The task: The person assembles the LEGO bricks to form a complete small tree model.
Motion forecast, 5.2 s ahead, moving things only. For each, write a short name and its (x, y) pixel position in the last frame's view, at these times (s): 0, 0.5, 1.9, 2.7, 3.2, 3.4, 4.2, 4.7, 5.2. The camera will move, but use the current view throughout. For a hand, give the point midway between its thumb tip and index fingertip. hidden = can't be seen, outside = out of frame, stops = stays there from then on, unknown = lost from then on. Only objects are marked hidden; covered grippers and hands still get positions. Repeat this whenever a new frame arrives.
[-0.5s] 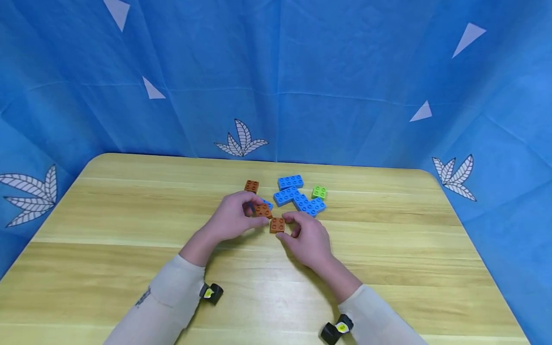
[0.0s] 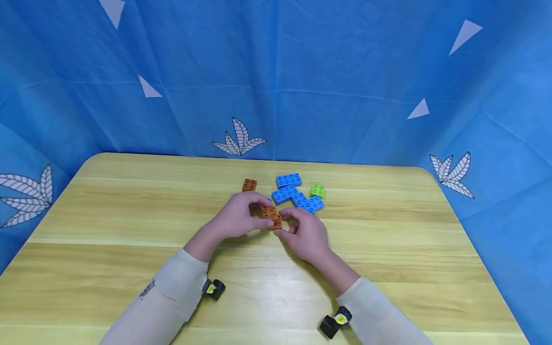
brown square brick: (249, 185) (249, 185) (249, 185) (249, 185) (250, 185) (249, 186) (244, 186) (259, 198) (270, 208)
left hand: (274, 215) (279, 218) (281, 218) (250, 182) (252, 183) (253, 184) (247, 187) (263, 199) (273, 208)

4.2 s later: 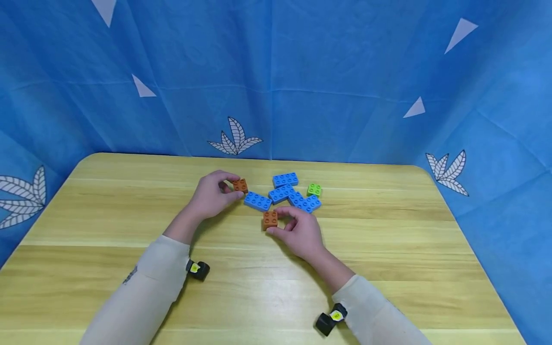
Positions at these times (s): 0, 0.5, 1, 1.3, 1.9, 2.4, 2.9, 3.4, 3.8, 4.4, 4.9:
brown square brick: (241, 186) (255, 198) (266, 208) (270, 212) stops
left hand: (244, 186) (259, 199) (270, 208) (272, 212) (275, 213) (276, 213) (275, 213) (265, 202) (259, 196) (260, 201) (254, 202)

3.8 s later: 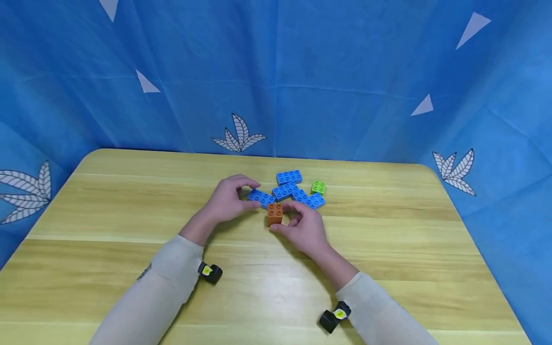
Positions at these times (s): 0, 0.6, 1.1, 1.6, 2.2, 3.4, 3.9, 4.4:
left hand: (262, 194) (264, 199) (257, 200) (255, 198) (262, 204) (264, 206) (266, 208) (273, 207)

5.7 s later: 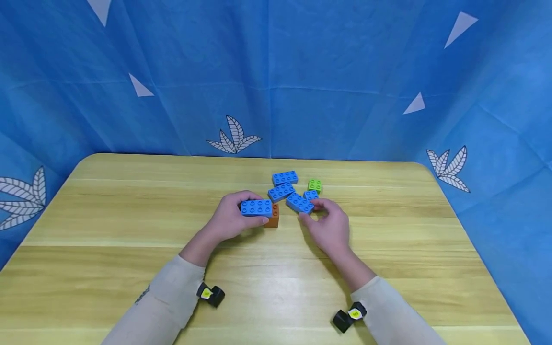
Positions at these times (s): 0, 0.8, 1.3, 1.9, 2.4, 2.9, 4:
long blue brick: (299, 203) (295, 205) (289, 206) stops
left hand: (269, 209) (269, 209) (270, 210) (273, 205) (276, 204) (275, 205) (259, 186)

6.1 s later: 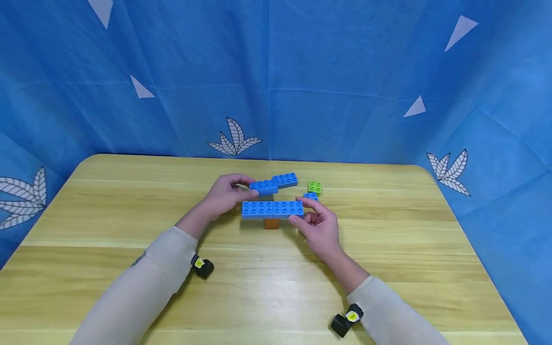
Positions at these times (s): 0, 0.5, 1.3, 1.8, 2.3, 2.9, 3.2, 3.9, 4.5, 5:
long blue brick: (263, 188) (263, 189) (264, 201) stops
left hand: (260, 187) (257, 188) (260, 200) (266, 201) (267, 203) (267, 202) (267, 203) (267, 210) stops
right hand: (296, 207) (295, 207) (296, 207) (296, 207) (295, 208) (295, 208) (295, 207) (295, 208) (313, 203) (311, 199)

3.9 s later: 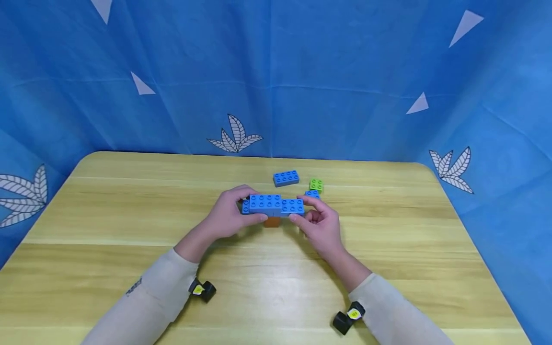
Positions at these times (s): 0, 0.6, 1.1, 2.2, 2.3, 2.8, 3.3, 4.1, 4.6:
blue square brick: (312, 194) (312, 194) (313, 196) (304, 196) (301, 197) (290, 200) stops
right hand: (297, 206) (315, 200) (313, 197) (308, 196) (306, 197) (295, 201) (292, 201) (290, 201) (295, 203)

